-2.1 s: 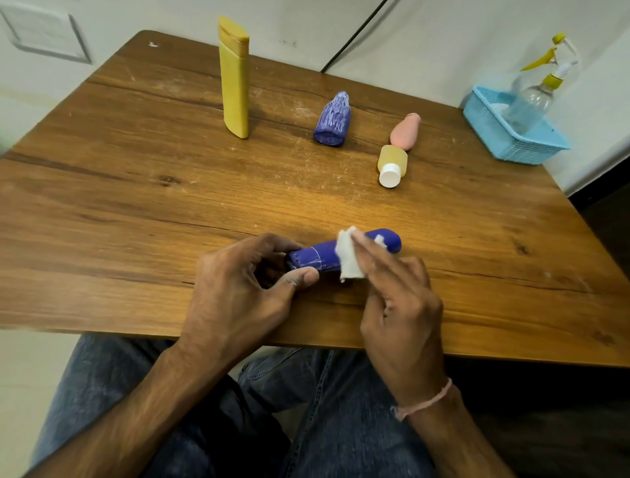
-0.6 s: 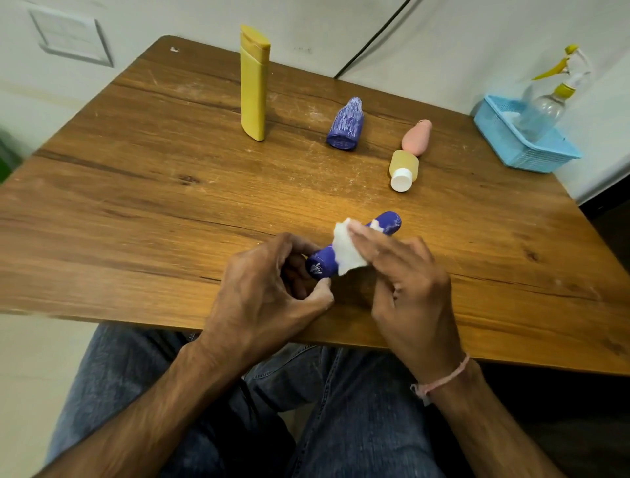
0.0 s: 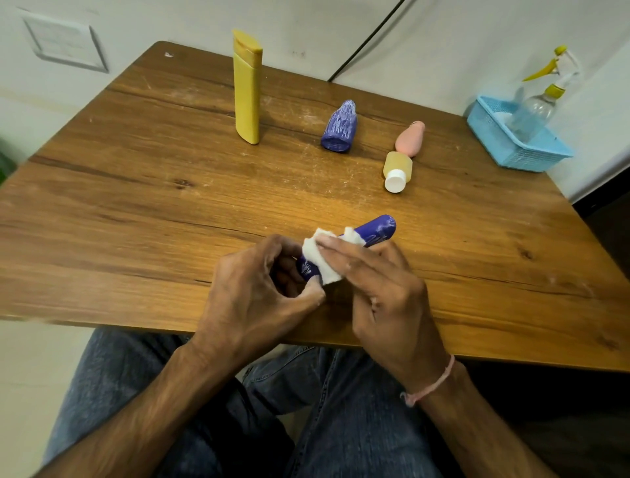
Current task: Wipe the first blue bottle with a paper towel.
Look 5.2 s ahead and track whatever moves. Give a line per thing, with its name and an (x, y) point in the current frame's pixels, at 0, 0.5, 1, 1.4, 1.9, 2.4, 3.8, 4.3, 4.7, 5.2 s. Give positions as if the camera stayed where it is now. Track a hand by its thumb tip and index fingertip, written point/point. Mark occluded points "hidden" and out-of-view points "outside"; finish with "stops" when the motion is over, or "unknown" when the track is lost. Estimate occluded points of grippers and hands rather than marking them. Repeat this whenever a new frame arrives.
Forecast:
blue plastic bottle: (349, 245) (355, 252) (347, 250) (328, 248) (360, 261) (369, 261) (328, 259) (302, 236) (317, 241) (323, 246)
white paper towel: (325, 254) (331, 260) (317, 251) (343, 242) (376, 223) (370, 209) (346, 201) (384, 253) (374, 228) (342, 233)
left hand: (322, 281)/(313, 253) (322, 281)/(313, 246) (317, 280)/(283, 222) (328, 265)/(285, 198) (369, 237)/(328, 156) (392, 227)/(338, 148) (359, 236)/(345, 177) (279, 229)/(251, 213) (294, 257)/(281, 222) (302, 260)/(294, 232)
right hand: (365, 267)/(334, 230) (348, 276)/(336, 243) (344, 273)/(325, 238) (355, 257)/(353, 223) (385, 239)/(380, 206) (386, 236)/(375, 208) (368, 212)/(366, 188) (385, 253)/(388, 235) (380, 236)/(383, 218) (373, 246)/(359, 221)

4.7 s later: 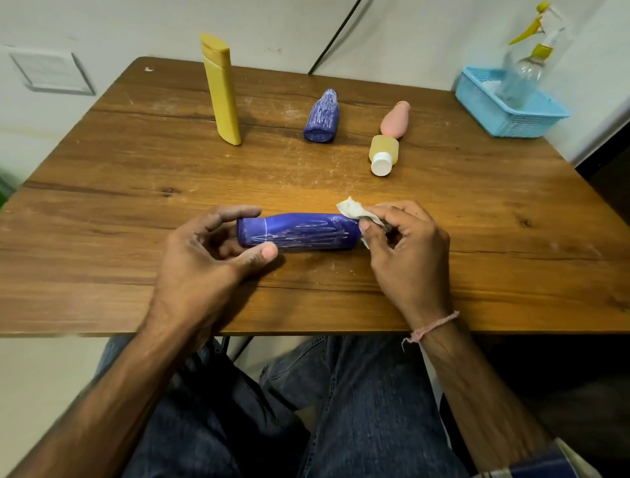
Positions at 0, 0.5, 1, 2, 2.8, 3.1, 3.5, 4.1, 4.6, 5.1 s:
blue plastic bottle: (299, 232) (307, 236) (313, 242) (312, 240) (321, 247) (316, 246) (322, 239) (315, 237) (313, 235) (313, 230)
white paper towel: (358, 213) (326, 222) (336, 222) (269, 253) (364, 217) (362, 218) (290, 244) (345, 221) (268, 246) (279, 242)
left hand: (276, 250)/(262, 217) (287, 253)/(276, 225) (293, 264)/(279, 230) (280, 265)/(250, 214) (268, 279)/(278, 257) (287, 266)/(272, 250) (290, 258)/(275, 239) (307, 253)/(284, 236) (302, 259)/(280, 240) (301, 260)/(280, 247)
right hand: (365, 220)/(366, 201) (359, 231)/(341, 207) (370, 234)/(344, 206) (311, 266)/(279, 237) (383, 223)/(367, 211) (380, 236)/(372, 205) (344, 265)/(317, 225) (369, 248)/(339, 210) (318, 267)/(273, 234) (341, 252)/(298, 221)

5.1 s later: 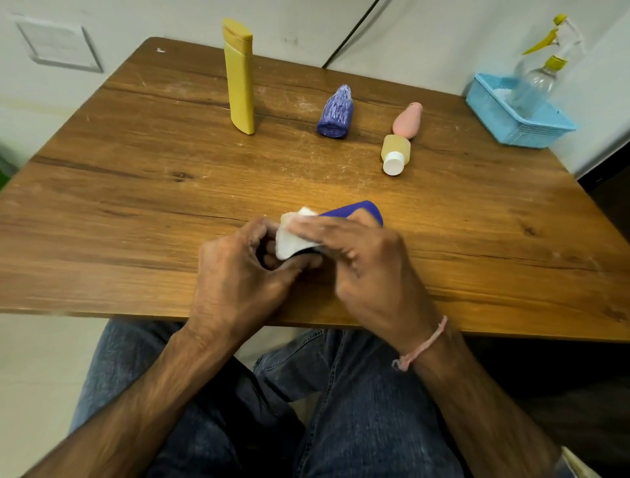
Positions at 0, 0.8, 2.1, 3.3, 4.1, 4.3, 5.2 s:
blue plastic bottle: (330, 224) (333, 227) (346, 220) (338, 220) (330, 220) (335, 218) (335, 218)
white paper towel: (294, 234) (335, 220) (314, 224) (301, 222) (366, 201) (303, 217) (321, 210)
left hand: (318, 252)/(296, 238) (319, 261)/(298, 214) (314, 246)/(298, 222) (314, 246)/(291, 240) (299, 215)/(289, 237) (298, 217)/(288, 239) (297, 215)/(287, 229)
right hand: (355, 248)/(315, 213) (366, 240)/(332, 206) (351, 249)/(325, 212) (342, 256)/(307, 216) (377, 233)/(367, 191) (319, 257)/(296, 202) (367, 235)/(342, 197)

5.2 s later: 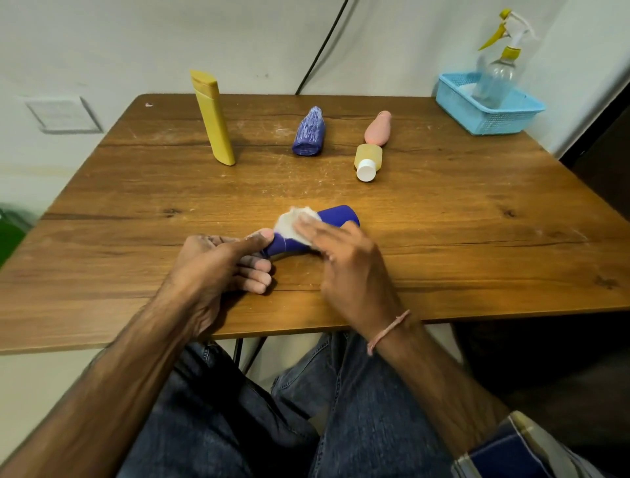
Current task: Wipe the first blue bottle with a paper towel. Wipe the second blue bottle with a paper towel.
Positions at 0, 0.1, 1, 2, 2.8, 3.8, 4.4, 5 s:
blue plastic bottle: (312, 230) (316, 225) (350, 135) stops
blue bottle with white streaks: (310, 132) (310, 132) (310, 132) (310, 132) (300, 151) (309, 216) (315, 254) (308, 253)
white paper towel: (296, 225) (347, 204) (374, 179) (386, 184) (382, 185) (401, 212) (350, 225) (275, 260)
left hand: (272, 232)/(267, 246) (275, 227)/(268, 241) (372, 89)/(349, 89) (358, 40)/(332, 75) (302, 124)/(295, 119) (273, 245)/(265, 222) (281, 287)/(265, 254) (280, 290)/(259, 266)
right hand: (343, 241)/(314, 210) (377, 225)/(357, 192) (378, 192)/(383, 177) (378, 190)/(389, 176) (374, 188)/(383, 183) (391, 215)/(401, 206) (381, 235)/(358, 210) (326, 263)/(293, 242)

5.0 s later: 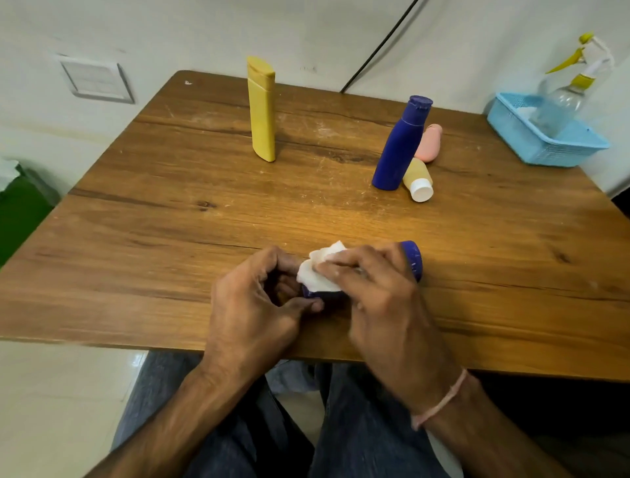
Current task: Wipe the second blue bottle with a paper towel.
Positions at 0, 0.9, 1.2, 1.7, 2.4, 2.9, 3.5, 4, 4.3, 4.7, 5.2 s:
blue bottle with white streaks: (362, 270) (366, 265) (362, 270) (354, 270) (347, 283) (347, 267) (343, 265) (339, 263) (336, 261) (337, 263) (343, 264)
white paper towel: (321, 269) (321, 274) (396, 249) (362, 259) (343, 260) (311, 271) (308, 274) (306, 271) (329, 263) (345, 260) (326, 268)
left hand: (323, 302)/(308, 275) (326, 300)/(303, 280) (331, 293)/(306, 274) (330, 293)/(307, 277) (327, 298)/(309, 274) (317, 300)/(287, 251) (310, 297)/(286, 246) (306, 291)/(275, 245) (313, 294)/(278, 247) (322, 287)/(296, 260) (315, 283)/(299, 262)
right hand: (375, 280)/(342, 253) (362, 287)/(332, 260) (421, 271)/(394, 238) (398, 282)/(370, 246) (381, 270)/(349, 243) (350, 281)/(319, 260) (342, 285)/(313, 258) (339, 287)/(307, 257) (364, 274)/(326, 245) (383, 275)/(346, 240) (357, 295)/(319, 259)

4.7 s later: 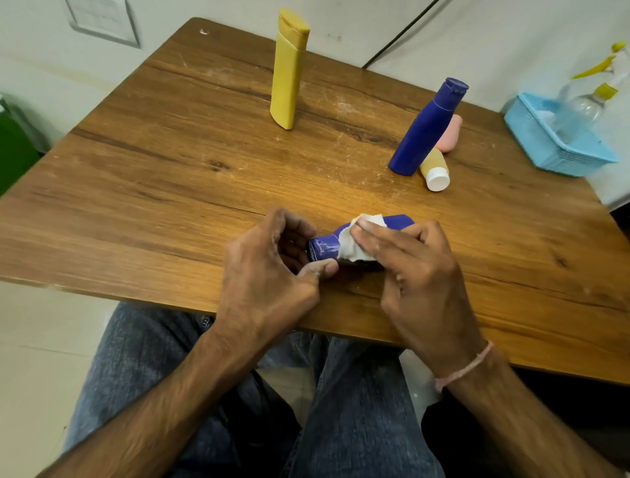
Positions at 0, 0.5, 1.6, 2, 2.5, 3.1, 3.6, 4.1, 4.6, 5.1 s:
blue bottle with white streaks: (361, 239) (367, 240) (370, 243) (371, 242) (369, 242) (370, 242) (373, 239) (372, 235) (373, 236) (363, 217)
white paper towel: (360, 239) (342, 245) (408, 233) (413, 228) (409, 228) (352, 252) (364, 244) (380, 222) (384, 220) (375, 220)
left hand: (334, 263)/(312, 232) (329, 258)/(315, 235) (339, 260)/(317, 236) (336, 258)/(317, 238) (334, 257)/(316, 241) (339, 258)/(316, 243) (345, 250)/(318, 244) (341, 243)/(316, 240) (354, 263)/(324, 237) (338, 232)/(328, 229)
right hand: (397, 258)/(365, 218) (369, 276)/(337, 235) (430, 262)/(415, 213) (444, 260)/(432, 212) (426, 267)/(409, 218) (385, 288)/(357, 244) (399, 282)/(371, 236) (416, 260)/(396, 212) (408, 250)/(394, 207) (404, 248)/(381, 207)

